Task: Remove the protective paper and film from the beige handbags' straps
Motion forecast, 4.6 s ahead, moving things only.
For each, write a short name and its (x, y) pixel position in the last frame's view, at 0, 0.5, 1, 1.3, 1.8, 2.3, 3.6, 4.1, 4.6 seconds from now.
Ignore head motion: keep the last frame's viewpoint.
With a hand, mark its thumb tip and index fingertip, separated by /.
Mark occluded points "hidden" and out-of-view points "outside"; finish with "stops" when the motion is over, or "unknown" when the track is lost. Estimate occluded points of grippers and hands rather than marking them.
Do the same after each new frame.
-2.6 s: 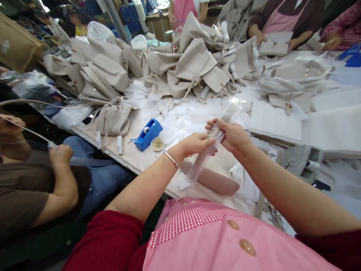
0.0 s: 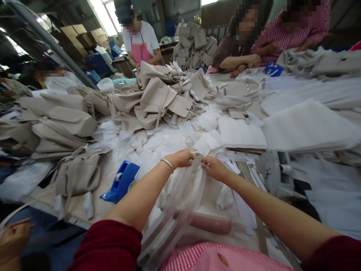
beige handbag: (197, 199) (197, 199) (197, 199) (197, 199) (197, 199) (197, 199) (197, 199) (197, 199) (206, 218)
translucent strap sleeve: (186, 211) (190, 211) (190, 208) (193, 205) (192, 205) (188, 206) (187, 211) (187, 214) (182, 222)
left hand: (191, 164)/(194, 163) (183, 170)/(187, 167) (184, 175)/(185, 170) (186, 173)/(185, 168) (189, 164)/(190, 166) (193, 165)/(193, 165) unknown
right hand: (203, 165)/(203, 167) (203, 162)/(205, 164) (204, 163)/(205, 165) (204, 163)/(205, 165) (203, 163)/(205, 165) (201, 165)/(202, 165) (193, 166)/(190, 167) (199, 161)/(194, 157) (186, 189)/(184, 186)

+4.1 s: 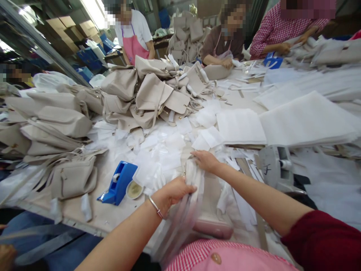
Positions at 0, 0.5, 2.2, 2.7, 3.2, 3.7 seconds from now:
beige handbag: (204, 203) (205, 215) (198, 171) (235, 141) (269, 113) (301, 87)
translucent strap sleeve: (186, 215) (181, 224) (260, 201) hidden hidden hidden
left hand: (198, 191)/(197, 189) (193, 156)/(200, 166) unknown
right hand: (197, 160)/(192, 155) (184, 191)/(182, 188) (240, 198)/(231, 179) unknown

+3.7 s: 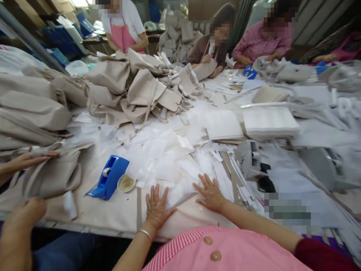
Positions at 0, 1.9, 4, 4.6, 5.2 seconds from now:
beige handbag: (147, 90) (143, 88) (197, 189) (190, 192) (188, 190)
left hand: (173, 207)/(166, 190) (132, 93)/(122, 90) (160, 206)/(159, 205) (164, 186)/(161, 183) (170, 190)/(170, 184)

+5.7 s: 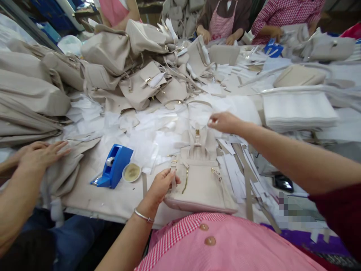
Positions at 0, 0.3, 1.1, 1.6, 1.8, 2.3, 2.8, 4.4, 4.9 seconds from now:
left hand: (176, 171)/(177, 175) (177, 175)/(177, 177) (174, 189)/(175, 183) (143, 178)/(133, 171) (145, 177)/(134, 171) (163, 173)/(158, 185) (191, 171)/(190, 174) (181, 165)/(184, 164) (183, 172)/(187, 169)
right hand: (209, 135)/(213, 132) (217, 180)/(216, 172) unknown

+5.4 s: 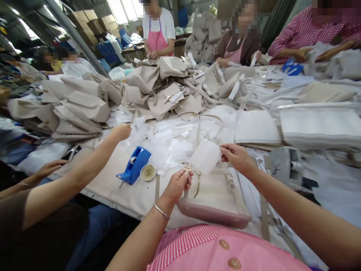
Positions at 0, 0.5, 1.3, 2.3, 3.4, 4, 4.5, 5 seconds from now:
small white foam sheet: (205, 157) (195, 170) (189, 172) (188, 177) (191, 178) (199, 169) (200, 170) (200, 173)
left hand: (189, 172)/(192, 176) (189, 171)/(192, 169) (186, 166)/(180, 160) (187, 166)/(194, 170) (193, 171)/(196, 178) (199, 171)/(199, 176) (202, 173)/(200, 174) (203, 175)/(203, 171)
right hand: (221, 149)/(218, 150) (202, 156)/(199, 157) (188, 167)/(185, 166) (187, 166)/(189, 169) (194, 170)/(191, 167) (240, 164)/(236, 160) unknown

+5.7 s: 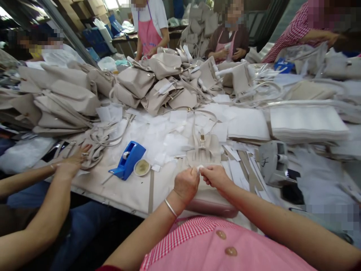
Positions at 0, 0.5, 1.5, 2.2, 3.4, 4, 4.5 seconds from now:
small white foam sheet: (200, 170) (201, 170) (190, 172) (193, 173) (195, 173) (191, 173) (190, 173)
left hand: (199, 174)/(197, 172) (199, 173)/(198, 167) (189, 167)/(196, 166) (190, 179)/(191, 186) (193, 181)/(196, 185) (191, 187)/(190, 192) (189, 183)/(188, 191)
right hand: (200, 168)/(203, 176) (202, 171)/(202, 171) (192, 169)/(193, 173) (191, 180)/(192, 179) (193, 180)/(196, 181) (188, 179)/(192, 182) (263, 152)/(259, 150)

